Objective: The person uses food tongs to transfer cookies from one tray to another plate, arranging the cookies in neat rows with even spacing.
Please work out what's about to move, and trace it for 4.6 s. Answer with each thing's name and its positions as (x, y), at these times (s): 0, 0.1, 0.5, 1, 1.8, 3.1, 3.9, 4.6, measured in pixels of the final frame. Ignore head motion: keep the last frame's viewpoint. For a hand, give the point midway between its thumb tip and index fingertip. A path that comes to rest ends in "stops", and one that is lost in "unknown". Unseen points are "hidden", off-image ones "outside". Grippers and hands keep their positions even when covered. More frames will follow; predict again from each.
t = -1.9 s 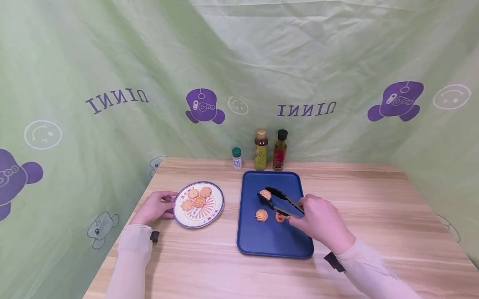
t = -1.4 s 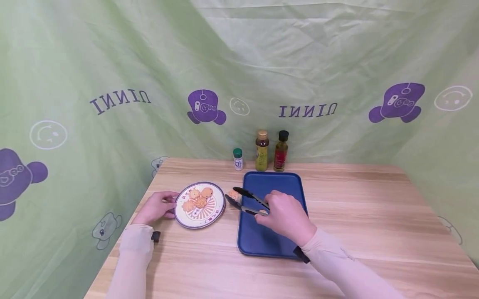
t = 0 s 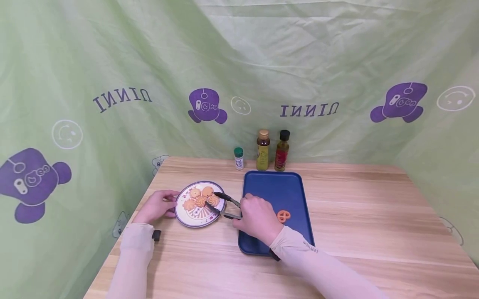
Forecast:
black-tipped metal tongs: (228, 208) (228, 208) (238, 209) (269, 216) (284, 229) (284, 227) (233, 215) (219, 220)
round swirl cookie: (263, 215) (263, 215) (263, 215) (263, 215) (263, 215) (261, 212) (212, 206) (199, 213)
right hand: (239, 219) (239, 219) (250, 220) (281, 229) (301, 244) (299, 240) (247, 226) (231, 232)

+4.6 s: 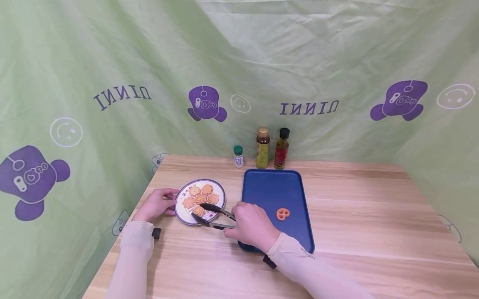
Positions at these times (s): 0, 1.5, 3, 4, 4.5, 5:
black-tipped metal tongs: (219, 218) (280, 223) (302, 228) (237, 216) (231, 218) (230, 217)
pretzel-shaped cookie: (283, 213) (283, 213) (278, 210) (216, 206) (212, 209) (210, 209)
right hand: (231, 230) (295, 237) (315, 244) (251, 228) (244, 228) (243, 227)

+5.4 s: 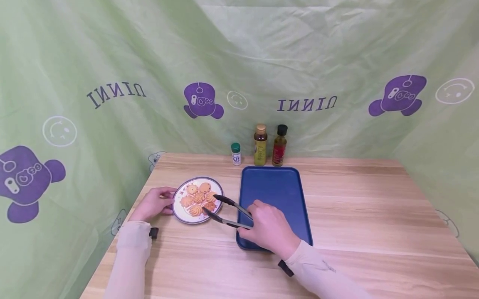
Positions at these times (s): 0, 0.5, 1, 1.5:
black-tipped metal tongs: (231, 214) (274, 198) (340, 190) (349, 197)
right hand: (245, 224) (287, 211) (350, 203) (361, 210)

